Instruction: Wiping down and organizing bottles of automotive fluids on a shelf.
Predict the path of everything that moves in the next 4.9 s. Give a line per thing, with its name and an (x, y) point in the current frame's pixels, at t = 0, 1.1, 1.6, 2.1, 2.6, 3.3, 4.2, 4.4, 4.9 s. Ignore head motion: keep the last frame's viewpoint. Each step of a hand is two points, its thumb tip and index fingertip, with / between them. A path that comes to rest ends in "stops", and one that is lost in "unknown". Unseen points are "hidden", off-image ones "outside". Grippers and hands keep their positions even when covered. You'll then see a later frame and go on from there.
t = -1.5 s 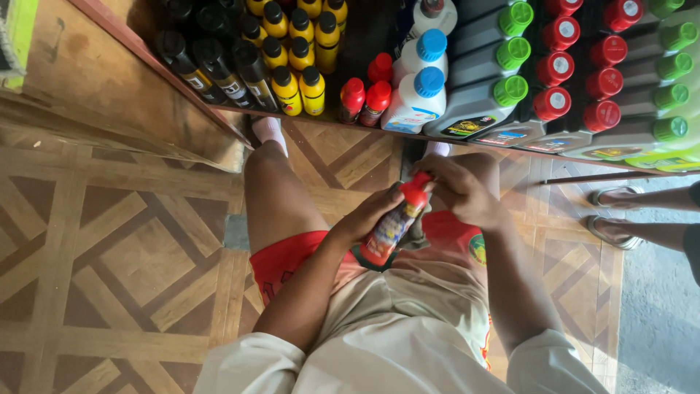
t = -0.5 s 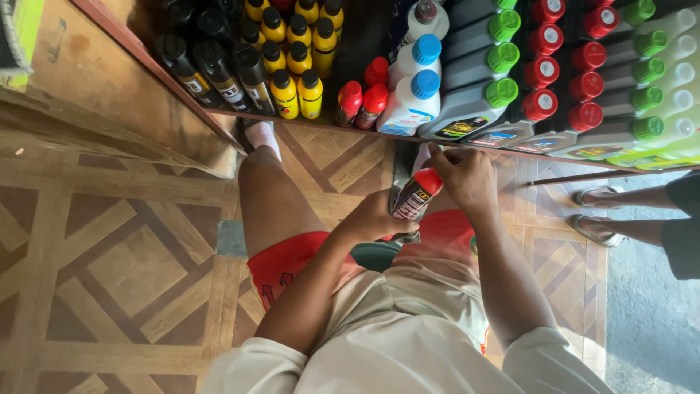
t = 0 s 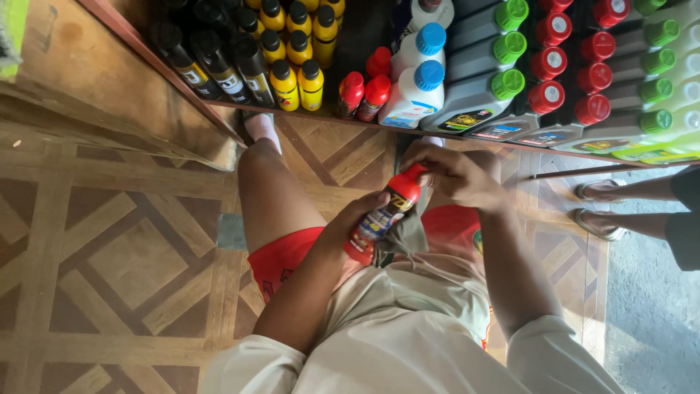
red bottle with colorful label: (384, 216) (347, 38) (358, 63) (352, 65) stops
gray-green wiping cloth: (402, 234) (337, 156) (353, 165) (340, 140) (363, 147) (376, 145) (359, 163) (363, 159) (362, 150)
left hand: (381, 196)/(399, 203) (330, 153)/(335, 159) (336, 162)/(331, 123) (338, 161)/(335, 116) (353, 157)/(354, 131) (351, 163)/(358, 142) (354, 162)/(348, 156) (348, 166)/(345, 164) (348, 170)/(344, 157)
right hand: (423, 179)/(409, 167) (374, 28)/(358, 3) (380, 58)/(356, 53) (361, 54)/(338, 30) (384, 144)/(383, 106) (387, 162)/(393, 141) (387, 152)/(384, 147) (382, 156)/(397, 128) (391, 160)/(402, 123)

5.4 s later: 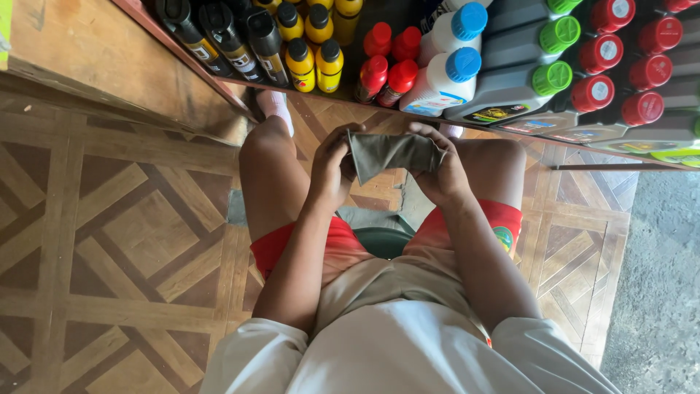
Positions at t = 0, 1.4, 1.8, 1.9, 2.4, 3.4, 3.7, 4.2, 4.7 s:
gray-green wiping cloth: (389, 153) (379, 148) (361, 130) (340, 131) (359, 137) (408, 209) (378, 149) (377, 145) (391, 133)
red bottle with black label: hidden hidden hidden hidden outside (385, 213) (380, 172) (393, 197) (400, 172)
left hand: (349, 138)/(357, 126) (374, 139)/(370, 131) (351, 124)/(354, 125) (345, 125)/(344, 130) (359, 132)/(359, 132) (392, 174)/(407, 193) (399, 161)/(375, 146) (414, 159)/(389, 133) (412, 142)/(388, 123)
right hand: (424, 141)/(415, 127) (393, 146)/(390, 146) (386, 114)/(385, 103) (402, 42)/(395, 37) outside (399, 165)/(400, 157) (382, 210)/(391, 164) (418, 228)/(384, 224) (382, 207)/(397, 199)

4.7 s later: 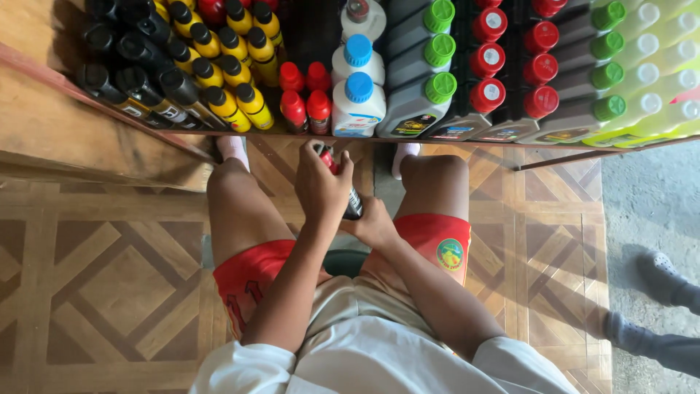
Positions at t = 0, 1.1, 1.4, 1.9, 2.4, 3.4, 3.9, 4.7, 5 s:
gray-green wiping cloth: (325, 151) (310, 150) (312, 152) (343, 160) (339, 154) (381, 212) (369, 216) (368, 226) (362, 228)
red bottle with black label: (342, 186) (333, 189) (337, 184) (347, 188) (334, 175) (364, 210) (378, 175) (384, 191) (371, 184)
left hand: (346, 156)/(320, 143) (323, 150)/(309, 147) (326, 150)/(304, 150) (345, 149)/(338, 144) (316, 148)/(324, 138) (375, 196)/(378, 190) (367, 204)/(356, 173) (385, 218)/(380, 210) (365, 204)/(367, 217)
right hand: (332, 221)/(349, 213) (328, 221)/(342, 208) (339, 211)/(357, 196) (337, 211)/(354, 199) (327, 203)/(333, 201) (384, 162)/(367, 154) (395, 144)/(394, 141) (402, 148)/(400, 143) (401, 158)/(393, 134)

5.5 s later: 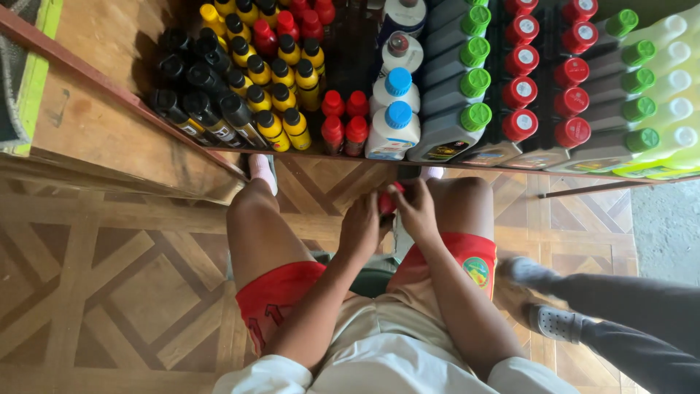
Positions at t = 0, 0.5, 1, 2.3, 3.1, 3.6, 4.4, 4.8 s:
gray-green wiping cloth: (385, 227) (374, 244) (343, 183) (308, 172) (318, 170) (316, 166) (318, 171) (322, 172)
red bottle with black label: (387, 202) (387, 217) (358, 186) (359, 88) stops
red bottle with black label: (311, 26) (311, 26) (311, 26) (311, 26) (311, 26) (311, 26) (329, 28) (347, 159)
left hand: (390, 220)/(376, 197) (387, 216)/(382, 229) (346, 172)/(353, 181) (309, 177)/(304, 165) (320, 174)/(316, 164) (314, 170)/(313, 159) (314, 169)/(313, 164) (322, 166)/(317, 163)
right hand: (391, 188)/(399, 183) (421, 187)/(411, 174) (377, 184)/(382, 158) (375, 90)/(380, 82) (366, 97)/(375, 90) (333, 48)/(304, 23) (339, 22)/(336, 2) (350, 149)/(347, 118)

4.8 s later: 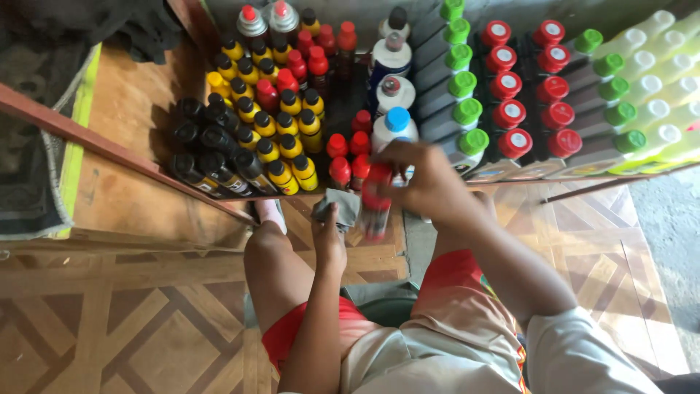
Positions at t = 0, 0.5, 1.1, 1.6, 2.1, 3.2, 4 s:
gray-green wiping cloth: (339, 208) (342, 222) (328, 223) (342, 214) (352, 211) (356, 207) (347, 206)
red bottle with black label: (377, 201) (370, 234) (367, 270) (366, 240) (370, 242) (379, 247) (369, 237)
left hand: (339, 202)/(333, 199) (371, 225)/(362, 208) (343, 224)/(341, 220) (370, 220)/(359, 211) (382, 223)/(364, 205) (386, 218)/(374, 210) (372, 209)/(348, 204)
right hand: (376, 190)/(371, 162) (388, 227)/(393, 200) (381, 284)/(364, 284) (370, 273)/(365, 252) (377, 272)/(366, 257) (395, 265)/(378, 270) (373, 269)/(379, 249)

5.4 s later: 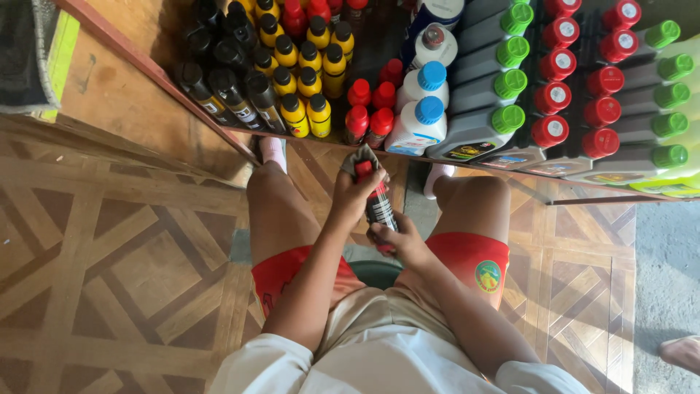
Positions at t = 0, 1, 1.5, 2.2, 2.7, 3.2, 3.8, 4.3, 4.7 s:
gray-green wiping cloth: (358, 160) (365, 159) (384, 167) (369, 172) (414, 230) (391, 239) (407, 235) (401, 214) (401, 249)
red bottle with black label: (376, 207) (380, 202) (381, 203) (384, 195) (399, 226) (407, 202) (410, 206) (416, 195) (421, 212)
left hand: (384, 170)/(376, 167) (388, 168)/(364, 154) (402, 188)/(392, 174) (408, 185)/(381, 161) (411, 202)/(418, 215) (429, 219)/(415, 188) (400, 203)/(415, 225) (423, 225)/(405, 201) (409, 210)/(415, 227)
right hand: (375, 221)/(373, 226) (368, 224)/(386, 215) (388, 220)/(379, 225) (374, 228)/(384, 206) (422, 192)/(410, 177) (401, 181)/(414, 178) (447, 176)/(437, 159) (431, 173)/(433, 170) (459, 181)/(443, 165)

